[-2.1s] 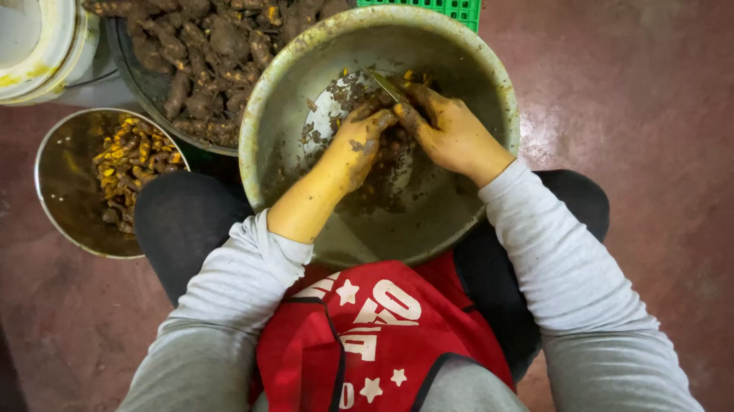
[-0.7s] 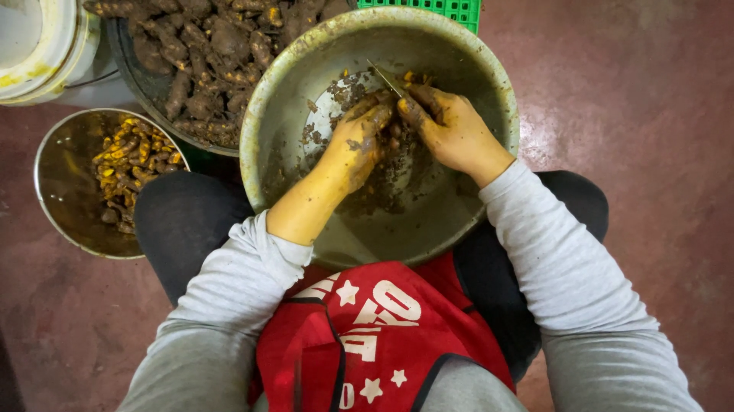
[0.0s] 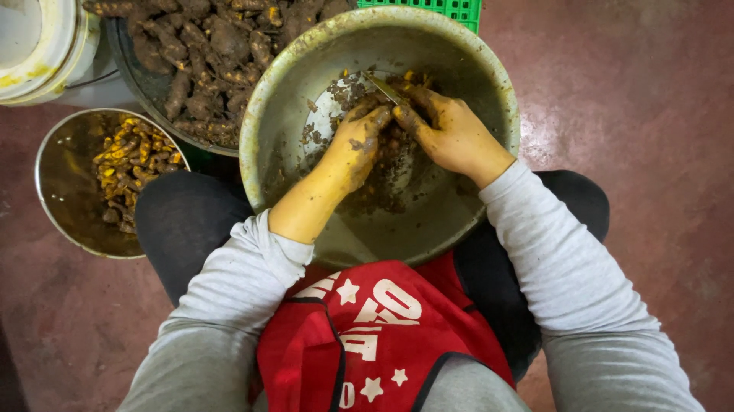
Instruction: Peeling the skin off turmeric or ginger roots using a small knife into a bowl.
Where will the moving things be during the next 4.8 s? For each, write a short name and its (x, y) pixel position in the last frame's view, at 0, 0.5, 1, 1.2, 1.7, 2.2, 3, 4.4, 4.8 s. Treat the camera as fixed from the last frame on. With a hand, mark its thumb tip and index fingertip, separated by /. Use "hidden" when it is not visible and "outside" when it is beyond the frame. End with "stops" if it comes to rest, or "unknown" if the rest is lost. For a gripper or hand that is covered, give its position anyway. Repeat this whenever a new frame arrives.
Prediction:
left hand: (393, 105)/(398, 102) (395, 105)/(401, 106) (401, 107)/(404, 108) (399, 106)/(404, 105) (396, 109)/(402, 108) (395, 101)/(401, 102) (387, 107)/(393, 112) (387, 103)/(395, 87) (386, 108)/(395, 94)

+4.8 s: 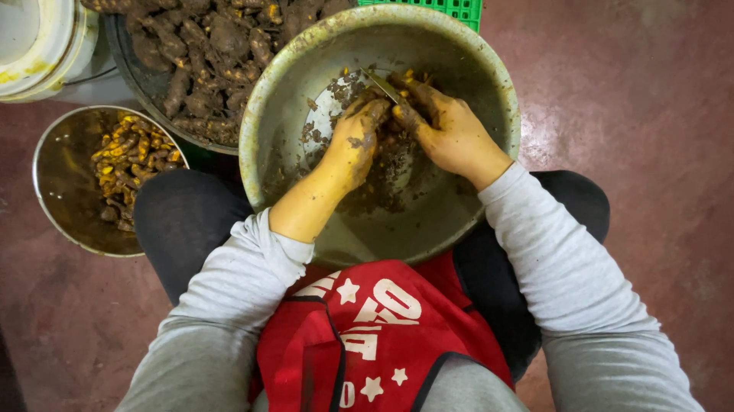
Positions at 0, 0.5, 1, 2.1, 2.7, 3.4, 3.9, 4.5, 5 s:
small knife: (391, 92) (392, 93) (392, 96) (392, 98) (392, 98) (393, 99) (393, 101) (396, 105) (397, 109)
left hand: (387, 108)/(396, 95) (397, 105)/(407, 91) (391, 108)/(398, 104) (383, 109)/(390, 111) (394, 107)/(406, 114) (392, 108)/(404, 120) (399, 110)/(412, 116) (389, 112)/(398, 115) (399, 122)/(409, 132)
right hand: (397, 109)/(396, 79) (399, 113)/(402, 81) (385, 104)/(397, 88) (388, 107)/(394, 92) (389, 109)/(396, 95) (390, 106)/(395, 95) (395, 111)/(399, 101) (395, 110)/(398, 104) (401, 124)/(405, 111)

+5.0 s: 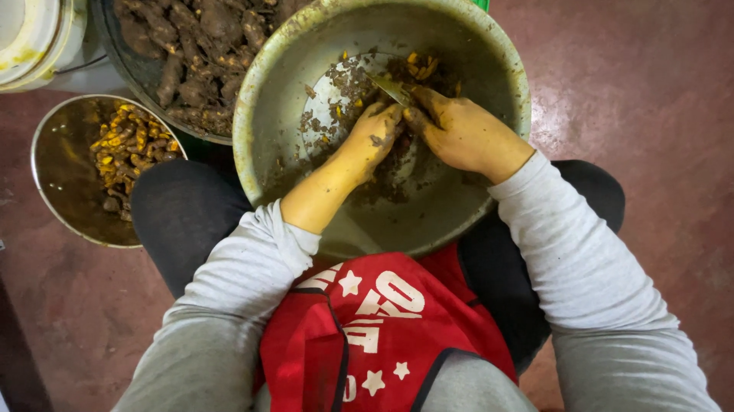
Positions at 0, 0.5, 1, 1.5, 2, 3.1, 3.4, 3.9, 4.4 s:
small knife: (398, 94) (399, 95) (404, 79) (412, 65) (409, 77) (386, 118) (387, 111) (375, 147) (382, 161)
slender turmeric root: (394, 101) (395, 101) (396, 100) (390, 97) (389, 100) (380, 91) (357, 114) (359, 120) (361, 143)
left hand: (401, 107)/(412, 119) (398, 106)/(408, 118) (405, 96)/(413, 98) (387, 67)/(404, 72) (360, 57)/(388, 57) (332, 41)/(396, 64) (303, 119)/(392, 75) (304, 82)/(388, 89) (313, 101)/(354, 90)
right hand: (402, 110)/(407, 97) (405, 124)/(408, 100) (411, 105)/(408, 68) (415, 85)/(408, 58) (411, 98)/(407, 82) (387, 136)/(395, 136) (388, 134)/(403, 138) (381, 170)/(394, 171) (379, 175)/(387, 180)

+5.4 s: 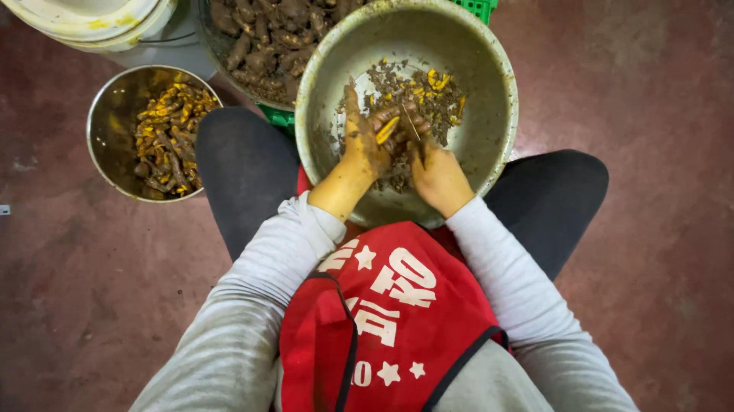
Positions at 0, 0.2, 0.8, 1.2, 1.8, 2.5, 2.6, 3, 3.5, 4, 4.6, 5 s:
small knife: (414, 130) (385, 154) (399, 143) (400, 123) (390, 131) (405, 103) (407, 102) (408, 103) (404, 127) (389, 139) (412, 109) (413, 108)
slender turmeric root: (388, 129) (380, 125) (379, 128) (379, 117) (373, 114) (381, 117) (390, 119) (381, 110) (387, 108) (383, 113) (391, 108) (389, 102)
left hand: (342, 95)/(413, 101) (359, 119)/(405, 101) (368, 130)/(411, 106) (339, 62)/(392, 93) (337, 79)/(391, 89) (344, 70)/(356, 78) (359, 80)/(367, 81) (369, 84)/(390, 93) (374, 83)/(401, 91) (356, 83)/(400, 97) (378, 98)/(386, 104) (383, 96)/(404, 82)
right hand: (408, 143)/(414, 149) (383, 176)/(393, 172) (393, 158)/(403, 167) (398, 141)/(403, 151) (386, 149)/(396, 154) (387, 118)/(383, 134) (390, 124)/(388, 142) (404, 108)/(401, 120) (397, 141)/(402, 156) (388, 154)/(391, 162) (412, 127)/(412, 137) (412, 127)/(412, 133)

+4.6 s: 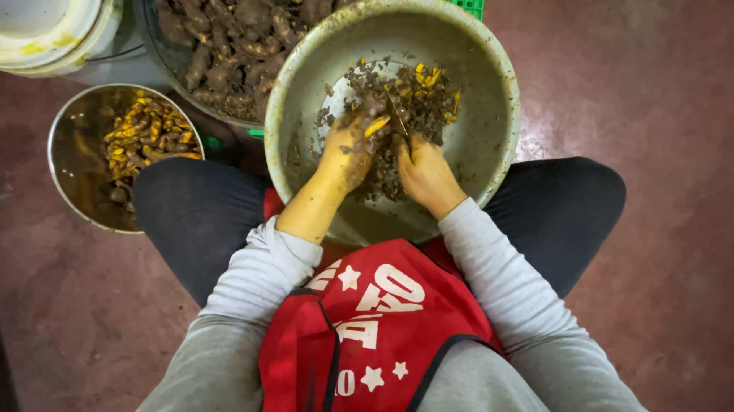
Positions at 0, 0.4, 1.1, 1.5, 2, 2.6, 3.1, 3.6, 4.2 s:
small knife: (400, 121) (401, 121) (409, 127) (434, 128) (438, 127) (416, 156) (404, 154) (405, 149) (385, 135)
knobby turmeric root: hidden hidden hidden hidden hidden hidden outside outside (355, 131)
left hand: (361, 117)/(371, 121) (364, 122)/(388, 100) (342, 101)/(341, 99) (49, 122)/(36, 112) (340, 145)/(348, 110) outside outside outside (347, 109)/(355, 98)
right hand: (401, 142)/(402, 151) (401, 144)/(402, 148) (402, 149)/(404, 144) (410, 154)/(417, 141) (431, 156)/(438, 131) (431, 174)/(407, 156) (415, 172)/(414, 162) (416, 167)/(396, 142) (397, 165)/(392, 142)

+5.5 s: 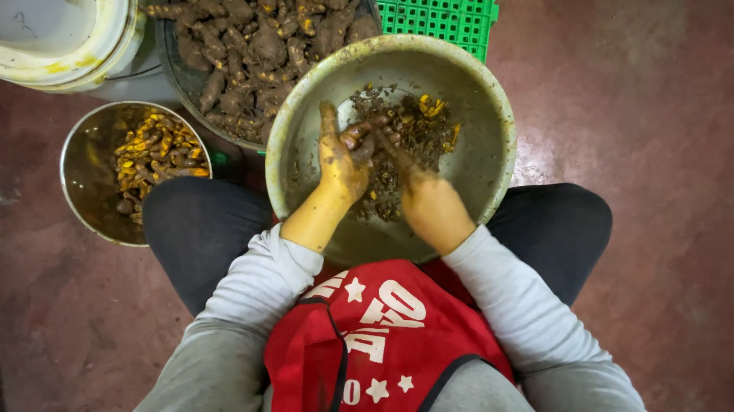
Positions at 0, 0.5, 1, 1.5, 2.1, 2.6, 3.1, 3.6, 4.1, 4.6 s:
small knife: (390, 149) (384, 171) (382, 165) (400, 155) (383, 166) (371, 174) (363, 178) (387, 157) (365, 173) (402, 142)
left hand: (325, 95)/(358, 134) (311, 114)/(383, 127) (319, 102)/(390, 119) (378, 125)/(378, 123) (326, 114)/(370, 122) (329, 119)/(366, 125) (321, 114)/(367, 124) (320, 111)/(371, 117) (321, 109)/(366, 118) (359, 123)/(370, 120)
right hand: (405, 186)/(406, 179) (398, 204)/(396, 185) (394, 195)/(396, 186) (410, 194)/(416, 186) (397, 207)/(397, 194) (389, 209)/(387, 179) (380, 206)/(367, 178) (393, 182)/(390, 165) (371, 203)/(375, 186) (408, 163)/(410, 157)

